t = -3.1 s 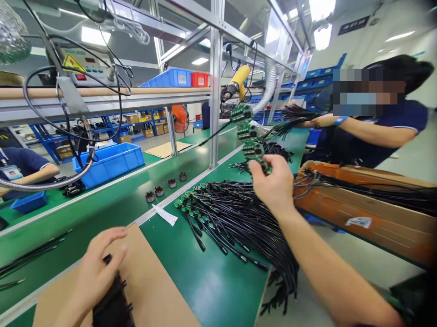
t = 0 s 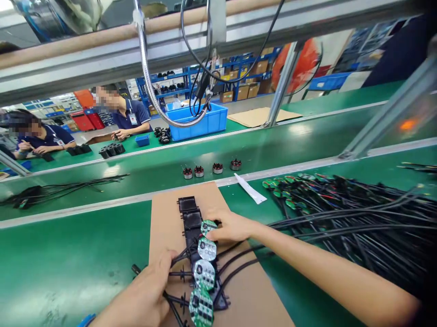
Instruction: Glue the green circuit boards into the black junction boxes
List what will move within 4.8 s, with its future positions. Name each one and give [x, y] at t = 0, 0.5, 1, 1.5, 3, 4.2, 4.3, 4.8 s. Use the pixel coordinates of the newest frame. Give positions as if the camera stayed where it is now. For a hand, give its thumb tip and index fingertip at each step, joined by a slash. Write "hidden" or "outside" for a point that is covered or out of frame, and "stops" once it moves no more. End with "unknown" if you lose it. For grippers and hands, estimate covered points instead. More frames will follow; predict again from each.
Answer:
round green circuit board with black cables: [209, 228] [192, 203] [186, 203] stops
round green circuit board with black cables: [207, 249] [202, 250] [202, 250] [202, 249] [191, 215] stops
round green circuit board with black cables: [204, 274] [198, 271] [198, 271] [198, 271] [198, 239] [196, 235] stops
round green circuit board with black cables: [201, 307] [192, 288] [192, 288] [192, 288] [192, 288] [203, 259] [205, 258] [201, 257]
left hand: [162, 305]/[182, 259] [164, 216]/[162, 223] [158, 213]/[158, 218] [183, 259]/[182, 257] [180, 241]/[184, 238] [178, 262]/[179, 265] [181, 262]/[180, 265] [174, 283]/[181, 269]
right hand: [206, 235]/[210, 233] [204, 206]/[204, 200] [202, 201]/[202, 205] [205, 258]/[206, 250] [211, 235]/[211, 233] [218, 253]/[220, 252] [220, 249]/[225, 252] [224, 266]/[221, 265]

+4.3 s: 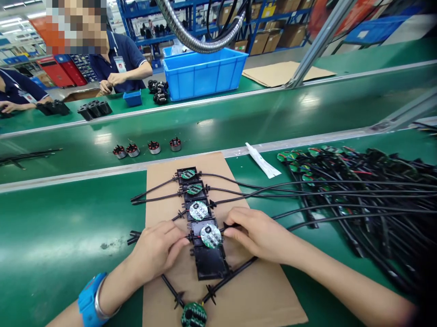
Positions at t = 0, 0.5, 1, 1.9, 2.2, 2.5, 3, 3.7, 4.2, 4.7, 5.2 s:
round green circuit board with black cables: [194, 316] [194, 316] [211, 288] [209, 281] [210, 273] stops
white glue tube: [263, 162] [263, 162] [263, 162] [263, 162] [241, 168] [218, 175] [191, 177] [196, 134] [190, 149] [190, 151] [197, 157]
left hand: [183, 240]/[182, 241] [175, 260]/[183, 247] [171, 274]/[176, 273] [172, 280]/[170, 286] [184, 226]/[184, 229] [213, 197]/[213, 192] [198, 191]/[200, 195] [174, 172]/[186, 181] [189, 201]/[193, 186] stops
right hand: [228, 227]/[233, 231] [233, 246]/[229, 244] [277, 270]/[276, 279] [263, 249]/[262, 255] unknown

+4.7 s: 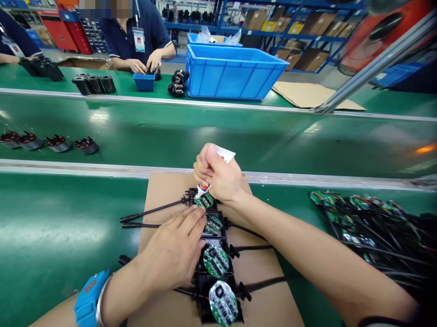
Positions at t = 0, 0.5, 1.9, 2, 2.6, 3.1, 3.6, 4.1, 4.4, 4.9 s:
white glue tube: [214, 171] [225, 182] [230, 196] [228, 197] [248, 206] [243, 200] [264, 266] [269, 288] [278, 282] [282, 273]
left hand: [202, 240]/[208, 218] [200, 240]/[207, 219] [206, 272]/[220, 250] [206, 271]/[219, 248] [203, 269]/[219, 250] [201, 267]/[219, 249] outside/[222, 294] outside/[220, 295] [203, 326]/[218, 295] outside/[221, 300]
right hand: [211, 144]/[211, 167] [225, 153]/[224, 178] [234, 166]/[229, 191] [228, 168]/[226, 193] [246, 177]/[246, 203] [243, 173]/[242, 197] [270, 239]/[262, 268] [273, 267]/[266, 288] [284, 257]/[275, 280] [299, 256]/[283, 276]

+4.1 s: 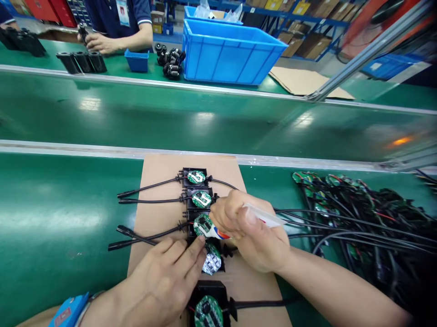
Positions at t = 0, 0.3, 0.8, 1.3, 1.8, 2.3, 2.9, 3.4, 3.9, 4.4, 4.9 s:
white glue tube: [242, 226] [249, 222] [252, 216] [240, 249] [262, 268] [255, 249] outside outside outside outside outside
left hand: [196, 275]/[207, 252] [192, 274]/[206, 252] [191, 275]/[208, 255] [199, 315]/[213, 291] [194, 312]/[211, 291] [192, 311]/[210, 289] outside outside outside outside outside
right hand: [247, 211]/[242, 232] [257, 204]/[250, 226] [268, 202]/[256, 223] [253, 241]/[245, 261] [279, 261]/[273, 284] [267, 241]/[262, 261] outside unknown

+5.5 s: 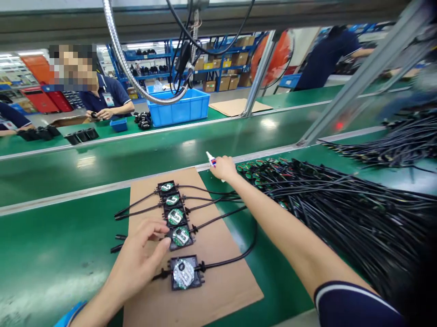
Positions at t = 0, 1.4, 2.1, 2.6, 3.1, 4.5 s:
round green circuit board with black cables: [184, 272] [182, 269] [180, 267] [181, 265] [179, 266] [182, 263]
left hand: [165, 239]/[168, 234] [167, 270]/[170, 272] [156, 266]/[162, 276] [160, 263]/[167, 267] [158, 263]/[162, 272] [169, 286]/[184, 276]
right hand: [209, 162]/[214, 166] [203, 293]/[193, 282] [201, 302]/[192, 297] [198, 299]/[193, 295] [198, 302]/[191, 293] [206, 265]/[207, 274]

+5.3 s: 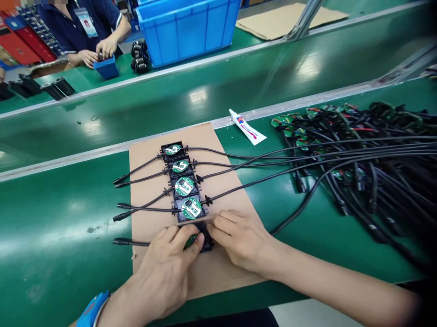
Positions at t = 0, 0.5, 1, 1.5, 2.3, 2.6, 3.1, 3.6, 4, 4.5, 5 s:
left hand: [184, 265]/[206, 242] [161, 211]/[166, 213] [169, 215]/[175, 216] [168, 212]/[175, 213] [163, 225]/[179, 205] [167, 225]/[181, 204] [180, 221]/[195, 218] [180, 221]/[195, 219] [179, 224]/[198, 215] [181, 227]/[201, 208] [159, 192]/[161, 191]
right hand: [219, 234]/[212, 239] [218, 200]/[213, 202] [223, 221]/[221, 231] [207, 226]/[194, 214] [204, 230]/[194, 220] [209, 222]/[201, 218] [213, 208]/[210, 217] [211, 204]/[215, 214] [208, 207]/[210, 216] [210, 201]/[207, 210] [213, 181]/[208, 184]

